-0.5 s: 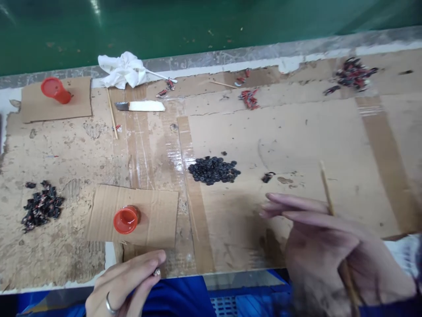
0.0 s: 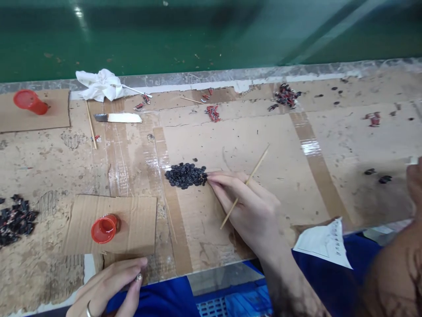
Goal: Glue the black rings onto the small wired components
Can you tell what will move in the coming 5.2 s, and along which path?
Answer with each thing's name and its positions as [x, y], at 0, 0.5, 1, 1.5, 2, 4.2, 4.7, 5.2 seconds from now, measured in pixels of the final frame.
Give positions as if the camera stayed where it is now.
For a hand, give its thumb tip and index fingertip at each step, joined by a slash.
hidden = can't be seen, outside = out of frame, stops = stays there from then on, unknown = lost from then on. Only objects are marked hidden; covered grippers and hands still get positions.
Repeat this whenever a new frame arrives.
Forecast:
long wooden glue stick: [245, 188] [249, 241] [220, 234] [213, 236] [217, 233] [233, 265] [268, 226] [284, 161]
small black wired component: hidden [151, 279] [159, 273] [152, 269] [153, 268] [175, 273] [210, 196] [231, 177]
small black ring: [206, 177] [200, 218] [187, 220] [181, 218] [188, 216] [173, 282] hidden hidden
right hand: [214, 181]/[207, 181] [198, 218]/[204, 220] [197, 219]/[189, 225] [189, 219]/[182, 220] [197, 220]/[186, 214] [181, 291]/[174, 290] [225, 192]/[222, 183] [235, 113]/[224, 128]

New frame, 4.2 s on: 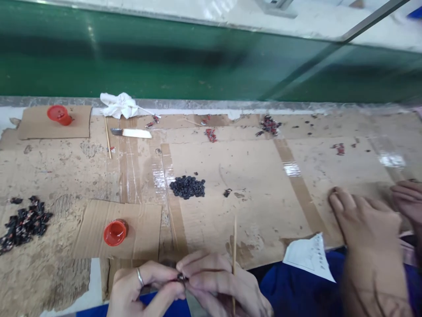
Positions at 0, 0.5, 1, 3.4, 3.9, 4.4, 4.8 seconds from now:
long wooden glue stick: [234, 262] [261, 233] [270, 178] hidden hidden hidden hidden
small black wired component: [180, 277] [211, 207] [229, 190] stops
crumpled white tissue: [119, 105] [119, 105] [119, 105] [136, 113] [134, 112] [124, 115] [124, 115]
right hand: [189, 289]/[186, 282] [224, 203]/[222, 195] [234, 141]/[225, 149] unknown

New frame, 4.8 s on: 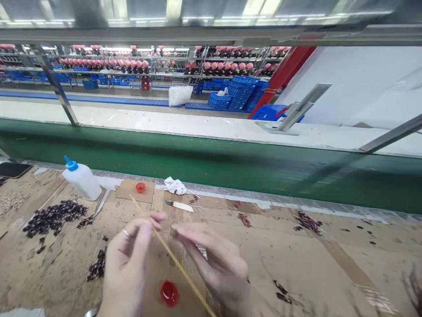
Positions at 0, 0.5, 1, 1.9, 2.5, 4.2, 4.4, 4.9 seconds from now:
long wooden glue stick: [173, 256] [92, 314] outside hidden hidden hidden outside outside
knife with white handle: [180, 205] [175, 210] outside outside outside outside outside outside
left hand: [147, 219]/[153, 231] outside outside outside outside unknown
right hand: [181, 224]/[170, 220] [166, 208]/[168, 202] outside outside outside outside outside outside

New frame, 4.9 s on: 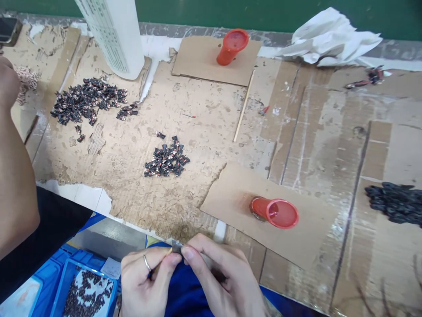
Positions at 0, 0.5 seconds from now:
left hand: [176, 251]/[188, 263] [173, 264]/[181, 246]
right hand: [184, 242]/[192, 275] [183, 252]/[192, 284]

